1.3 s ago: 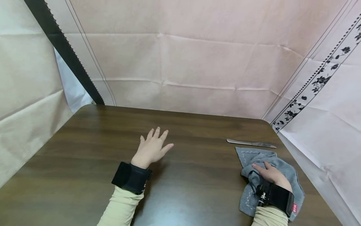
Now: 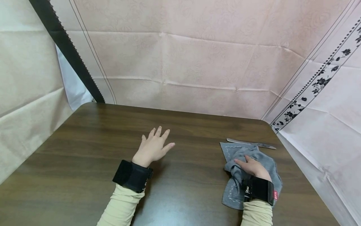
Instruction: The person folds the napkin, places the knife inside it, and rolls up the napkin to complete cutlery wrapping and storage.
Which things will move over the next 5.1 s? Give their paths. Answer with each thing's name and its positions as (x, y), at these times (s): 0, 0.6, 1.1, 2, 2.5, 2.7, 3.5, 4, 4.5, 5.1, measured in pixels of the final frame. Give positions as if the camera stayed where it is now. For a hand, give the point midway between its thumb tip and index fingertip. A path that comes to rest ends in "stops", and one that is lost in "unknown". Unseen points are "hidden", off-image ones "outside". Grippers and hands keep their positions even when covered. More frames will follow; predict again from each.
gray cloth napkin with white stitching: (250, 173) (236, 170) (221, 167) (210, 164) (211, 166) (212, 166) (210, 165) (206, 165) (198, 164) (190, 162)
right hand: (239, 157) (225, 155) (209, 153) (197, 153) (205, 147) (213, 146) (215, 153) stops

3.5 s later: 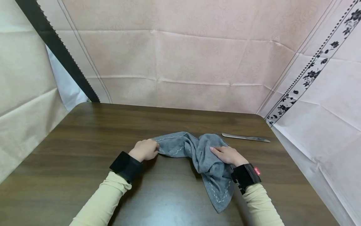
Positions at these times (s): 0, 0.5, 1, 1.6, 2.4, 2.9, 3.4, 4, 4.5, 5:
gray cloth napkin with white stitching: (203, 159) (199, 160) (192, 159) (184, 158) (180, 158) (177, 157) (174, 154) (170, 155) (166, 156) (166, 156)
left hand: (157, 152) (147, 149) (138, 143) (129, 144) (120, 141) (143, 148) (147, 153) (146, 145) (150, 157) (150, 185)
right hand: (210, 148) (208, 147) (210, 147) (208, 149) (207, 153) (203, 158) (195, 159) (190, 166) (201, 158) (207, 165)

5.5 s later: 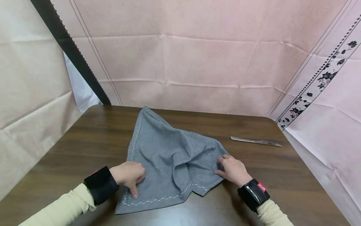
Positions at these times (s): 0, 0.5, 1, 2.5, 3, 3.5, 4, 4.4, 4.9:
gray cloth napkin with white stitching: (171, 161) (164, 164) (161, 165) (164, 165) (171, 167) (173, 168) (174, 171) (174, 170) hidden
left hand: (134, 191) (113, 193) (125, 174) (147, 150) stops
right hand: (216, 169) (219, 168) (219, 167) (209, 164) (239, 180) (232, 181) (220, 180) (219, 145) unknown

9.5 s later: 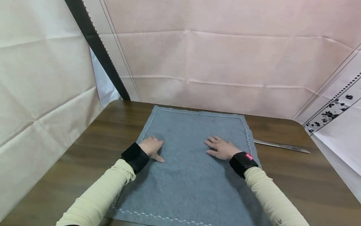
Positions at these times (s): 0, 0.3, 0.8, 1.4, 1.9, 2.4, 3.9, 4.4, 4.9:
gray cloth napkin with white stitching: (192, 164) (194, 163) (195, 165) (196, 163) (196, 165) (197, 165) (199, 158) (203, 151) hidden
left hand: (162, 152) (160, 151) (143, 175) (119, 203) (111, 215) (119, 192) (164, 172) (173, 167) unknown
right hand: (207, 145) (217, 149) (231, 174) (228, 177) (229, 177) (228, 177) (192, 138) (209, 130) unknown

